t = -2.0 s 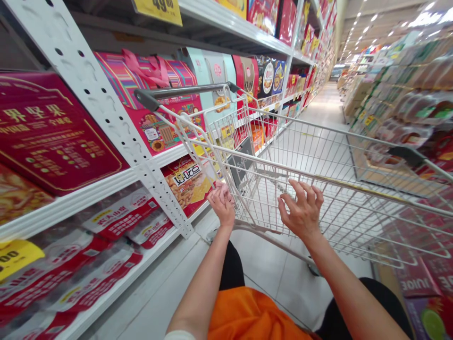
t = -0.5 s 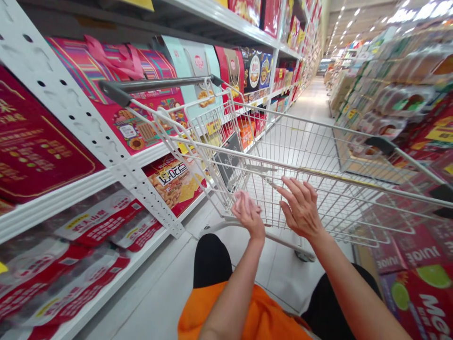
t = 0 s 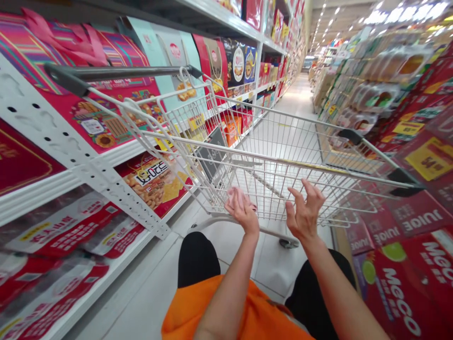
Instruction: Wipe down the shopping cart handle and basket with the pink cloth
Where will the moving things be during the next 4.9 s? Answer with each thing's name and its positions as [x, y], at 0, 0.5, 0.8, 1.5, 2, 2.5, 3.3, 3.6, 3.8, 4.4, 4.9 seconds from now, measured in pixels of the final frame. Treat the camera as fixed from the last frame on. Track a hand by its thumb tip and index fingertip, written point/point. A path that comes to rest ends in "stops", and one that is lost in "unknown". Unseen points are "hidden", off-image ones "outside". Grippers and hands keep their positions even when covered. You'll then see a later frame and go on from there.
pink cloth: [237, 198] [245, 195] [270, 199] [275, 206] [307, 206] [316, 205] [333, 211] [343, 216] [335, 220] [335, 211] [309, 207]
left hand: [241, 197]/[236, 189] [247, 195]/[241, 188] [272, 201]/[267, 191] [278, 210]/[272, 199] [310, 213]/[311, 201] [315, 213]/[324, 203] [329, 219]/[342, 215] [341, 225]/[353, 220] [334, 226]/[345, 223] [328, 220]/[339, 218] [304, 216]/[313, 214]
right hand: [287, 202]/[287, 190] [320, 193]/[321, 183] [321, 196]/[316, 183] [356, 218]/[347, 202] [383, 210]/[367, 195] [413, 218]/[376, 202] [429, 218]/[383, 202] [429, 218]/[383, 203] [424, 218]/[379, 203] [418, 220]/[377, 206] [406, 220]/[370, 206]

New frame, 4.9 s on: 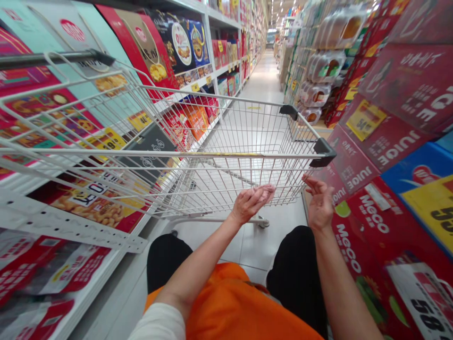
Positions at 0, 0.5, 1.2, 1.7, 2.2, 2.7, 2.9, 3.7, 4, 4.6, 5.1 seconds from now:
pink cloth: [264, 192] [251, 192] [234, 203] [229, 206] [221, 205] [212, 206] [209, 207] [195, 203] [192, 205] [167, 202] [160, 214]
metal wire shopping cart: [212, 162] [209, 163] [209, 163] [213, 164] [210, 165] [208, 164] [209, 165] [202, 163] stops
left hand: [261, 201]/[267, 198] [247, 199]/[254, 195] [234, 206]/[240, 203] [228, 211]/[236, 209] [221, 210]/[227, 208] [211, 211]/[219, 208] [206, 213]/[215, 211] [197, 211]/[200, 208] [191, 213]/[198, 212] [172, 210]/[176, 201] [166, 216]/[155, 209]
right hand: [333, 189]/[308, 181] [273, 193]/[268, 182] [271, 194]/[269, 186] [276, 197]/[274, 188] [244, 202]/[240, 191] [242, 200]/[241, 188] [243, 201]/[242, 189] [222, 209]/[213, 198] [219, 206]/[212, 193] [219, 208]/[213, 194] [220, 209]/[214, 196]

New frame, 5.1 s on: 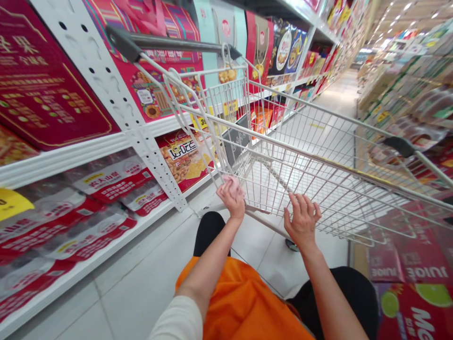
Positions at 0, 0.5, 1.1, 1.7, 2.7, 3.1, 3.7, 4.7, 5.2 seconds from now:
pink cloth: [232, 186] [238, 200] [233, 198] [228, 190] [216, 191] [220, 198] [204, 171] [209, 160] [195, 122]
metal wire shopping cart: [290, 158] [288, 162] [287, 158] [287, 158] [286, 157] [286, 157] [284, 160] [290, 161] [299, 163]
left hand: [235, 190]/[231, 181] [238, 198]/[234, 191] [238, 196]/[230, 188] [230, 187]/[224, 181] [217, 188]/[214, 185] [220, 192]/[217, 189] [205, 164]/[200, 160] [209, 151]/[212, 155] [189, 116]/[191, 111]
right hand: [288, 208]/[290, 194] [289, 209]/[292, 195] [289, 209]/[293, 195] [289, 209]/[293, 195] [289, 210]/[295, 198] [289, 212]/[295, 198] [288, 210]/[292, 197] [298, 161]/[310, 154] [325, 164]/[336, 160]

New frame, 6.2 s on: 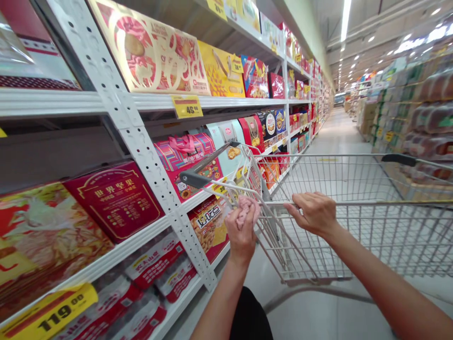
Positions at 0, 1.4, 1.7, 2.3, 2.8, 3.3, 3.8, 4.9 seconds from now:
pink cloth: [246, 209] [244, 173] [244, 163] [257, 156] [314, 151] [270, 139] outside [412, 125]
metal wire shopping cart: [322, 210] [329, 204] [331, 198] [336, 186] [351, 179] [355, 182] [360, 174] [346, 177]
left hand: [247, 220]/[253, 207] [247, 175]/[252, 173] [259, 166]/[257, 170] [258, 147]/[259, 160] [317, 140]/[312, 155] [272, 133]/[270, 142] outside [443, 116]/[408, 132]
right hand: [285, 205]/[299, 211] [327, 193]/[338, 207] [334, 191]/[348, 205] [369, 185]/[354, 189] [410, 172]/[375, 192] outside outside outside

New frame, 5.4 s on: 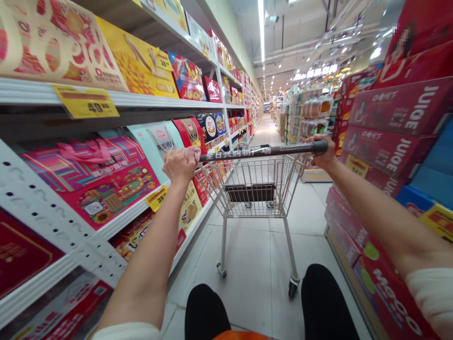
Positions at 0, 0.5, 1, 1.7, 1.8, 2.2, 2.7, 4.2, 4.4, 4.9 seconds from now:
pink cloth: [193, 155] [221, 158] [234, 160] [232, 175] [241, 168] [257, 168] [244, 177] [257, 175] [252, 178] [262, 177]
metal wire shopping cart: [255, 182] [256, 181] [261, 178] [265, 183] [265, 182] [255, 181] [251, 184] [247, 188] [244, 190] [238, 188]
left hand: [191, 149]/[193, 156] [219, 153]/[217, 160] [238, 154]/[225, 168] [238, 149]/[240, 166] [243, 148]/[245, 165] [264, 177]/[257, 163] [246, 173]/[248, 173] [258, 179]/[261, 174] [259, 174]/[261, 177] [267, 178]/[265, 178]
right hand: [319, 126]/[318, 145] [259, 150]/[263, 157] [290, 143]/[293, 153] [302, 137]/[303, 148] [298, 140]/[298, 150] [301, 144]/[302, 158] [315, 139]/[313, 152] [321, 135]/[336, 153] [309, 144]/[318, 152] [271, 169]/[276, 175]

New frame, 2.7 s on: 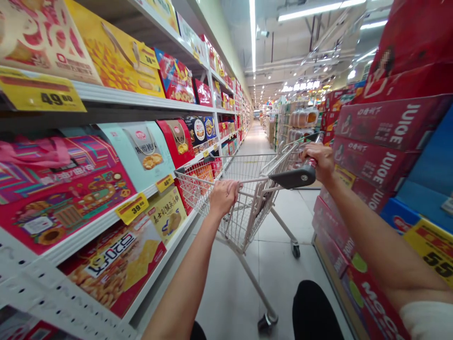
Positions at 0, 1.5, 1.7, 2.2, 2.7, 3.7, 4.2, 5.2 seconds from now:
pink cloth: [233, 188] [247, 187] [242, 189] [252, 188] [244, 187] [253, 167] [269, 188] [252, 196]
metal wire shopping cart: [241, 196] [236, 202] [232, 204] [226, 200] [231, 199] [245, 202] stops
left hand: [234, 184]/[238, 183] [248, 191]/[251, 185] [249, 186]/[251, 188] [258, 189]/[255, 189] [250, 184]/[248, 190] [256, 170]/[253, 165] [271, 185]/[268, 190] [258, 205]/[257, 191]
right hand: [308, 150]/[307, 164] [317, 146]/[331, 166] [303, 155]/[312, 163] [262, 180]/[268, 187] [272, 175]/[279, 184] [291, 168]/[295, 179] [290, 168]/[294, 180] [288, 169]/[291, 180]

